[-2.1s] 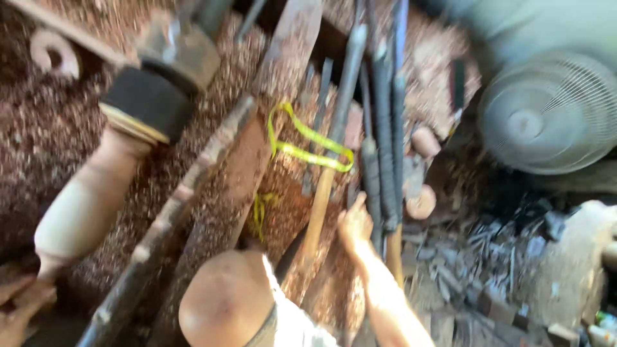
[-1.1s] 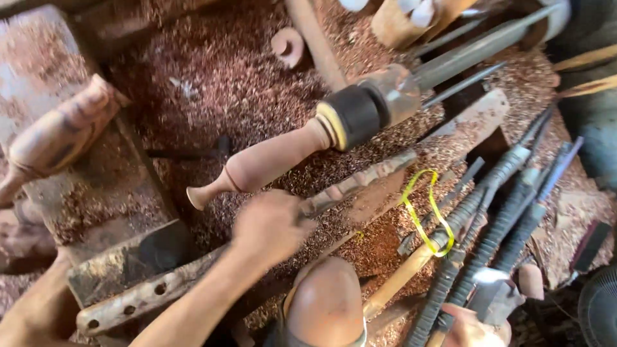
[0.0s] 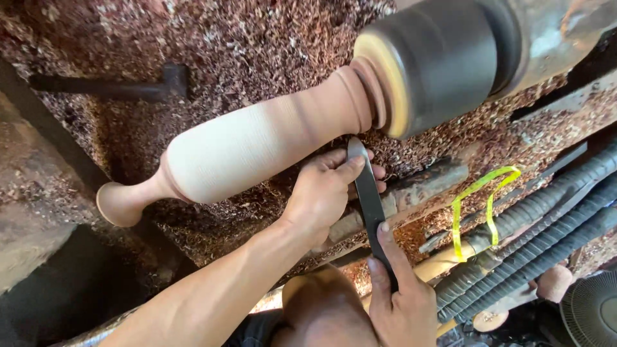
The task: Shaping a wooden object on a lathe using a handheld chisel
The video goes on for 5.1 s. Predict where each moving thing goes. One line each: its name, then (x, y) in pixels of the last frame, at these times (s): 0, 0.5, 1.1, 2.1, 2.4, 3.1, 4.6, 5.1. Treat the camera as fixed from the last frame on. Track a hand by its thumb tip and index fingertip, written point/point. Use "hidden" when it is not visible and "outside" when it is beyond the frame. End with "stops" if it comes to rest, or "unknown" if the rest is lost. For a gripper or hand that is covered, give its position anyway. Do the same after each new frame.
left hand: (359, 156)/(373, 160) (357, 152)/(367, 160) (357, 151)/(365, 157) (350, 151)/(360, 157) (347, 151)/(358, 156) (340, 156)/(351, 158) (352, 148)/(360, 148) (355, 147)/(364, 148)

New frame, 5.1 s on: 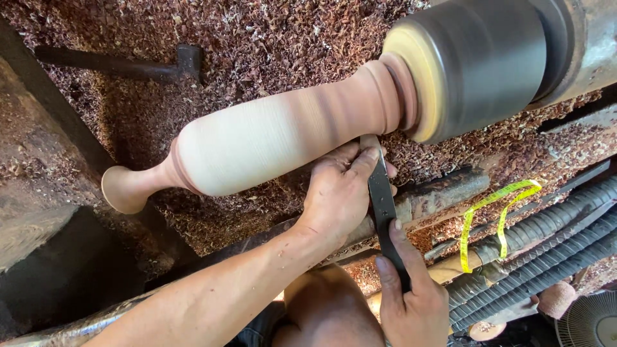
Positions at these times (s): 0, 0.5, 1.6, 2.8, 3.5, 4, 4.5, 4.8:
long square-tipped flat steel chisel: hidden hidden hidden hidden outside (412, 220) (422, 199) (421, 188)
left hand: (374, 148)/(383, 150) (374, 147)/(382, 154) (356, 154)/(369, 154) (375, 156)/(380, 165) (352, 125)/(311, 96) (402, 225)/(381, 208) (385, 154)/(391, 153) (381, 142)/(387, 141)
right hand: (381, 261)/(397, 227) (382, 261)/(396, 227) (390, 260)/(394, 228) (394, 265)/(397, 234) outside (430, 269)/(422, 231) (451, 247)/(440, 204) (449, 238)/(441, 197)

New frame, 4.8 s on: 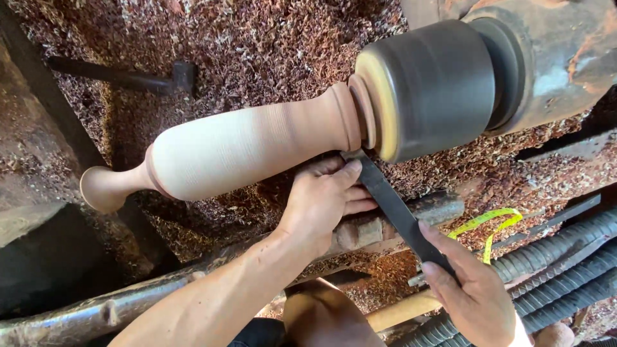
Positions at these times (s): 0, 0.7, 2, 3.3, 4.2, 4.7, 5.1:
long square-tipped flat steel chisel: (400, 215) (397, 213) (392, 225) (368, 233) (363, 236) (370, 234) (387, 233)
right hand: (429, 270)/(424, 226) (424, 278)/(422, 245) (408, 290)/(420, 252) (370, 302)/(386, 254) (366, 308)/(381, 254) (373, 305)/(391, 257) (399, 304)/(412, 258)

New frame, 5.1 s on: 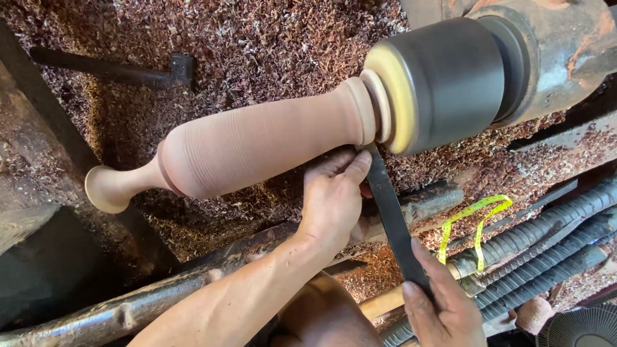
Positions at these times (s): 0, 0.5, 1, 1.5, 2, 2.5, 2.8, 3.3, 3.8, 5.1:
long square-tipped flat steel chisel: (395, 223) (407, 217) (405, 204) (401, 202) (404, 203) (408, 200) (407, 221) (367, 230) (364, 233) (382, 225)
left hand: (366, 155)/(376, 164) (368, 157)/(372, 168) (358, 162)/(363, 155) (357, 159)/(362, 156) (358, 159)/(362, 155) (359, 159)/(366, 156) (363, 162)/(365, 160) (372, 167)/(376, 158) (365, 163)/(371, 165) (377, 161)/(378, 164)
right hand: (407, 289)/(416, 245) (427, 281)/(433, 242) (432, 253)/(434, 222) (429, 247)/(433, 219) (433, 245)/(436, 219) (435, 240)/(439, 215) (428, 271)/(431, 232) (362, 298)/(381, 248) (366, 298)/(376, 245) (386, 297)/(400, 245)

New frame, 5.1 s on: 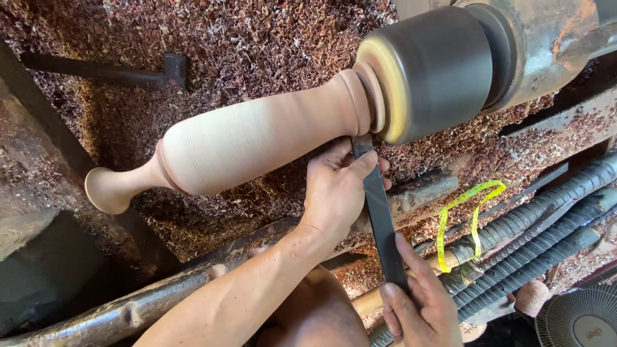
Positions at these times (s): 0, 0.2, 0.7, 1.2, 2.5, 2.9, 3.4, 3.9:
long square-tipped flat steel chisel: (381, 217) (388, 217) (423, 204) (431, 191) (356, 223) (353, 222) (351, 226) (346, 226)
left hand: (373, 153)/(374, 157) (374, 153)/(376, 150) (379, 151)/(378, 157) (382, 148)/(384, 162) (344, 160)/(352, 167) (341, 154)/(344, 165) (330, 160)/(332, 171) (322, 164)/(323, 172)
right hand: (387, 287)/(399, 235) (400, 285)/(407, 238) (448, 265)/(448, 216) (495, 247)/(465, 212) (363, 276)/(374, 243) (360, 272)/(371, 242) (363, 273)/(369, 244) (362, 274)/(366, 244)

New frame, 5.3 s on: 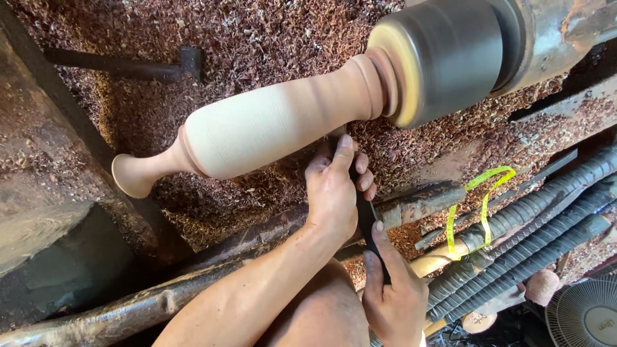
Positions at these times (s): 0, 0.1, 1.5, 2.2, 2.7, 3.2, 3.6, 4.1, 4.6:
long square-tipped flat steel chisel: (364, 207) (365, 207) (355, 220) (354, 222) (354, 222) (353, 220) (356, 218) (353, 221) (347, 221)
left hand: (350, 137)/(352, 155) (349, 138)/(351, 154) (334, 143)/(341, 162) (327, 154)/(325, 152) (330, 157)/(329, 155) (331, 138)/(334, 159) (341, 136)/(348, 154) (321, 146)/(321, 162) (309, 162)/(309, 166)
right hand: (370, 255)/(379, 227) (371, 255)/(379, 227) (364, 268)/(372, 237) (369, 263)/(373, 231) (367, 264)/(371, 233) (361, 265)/(370, 233) (360, 263)/(370, 234) (365, 262)/(368, 234) (370, 264)/(367, 231)

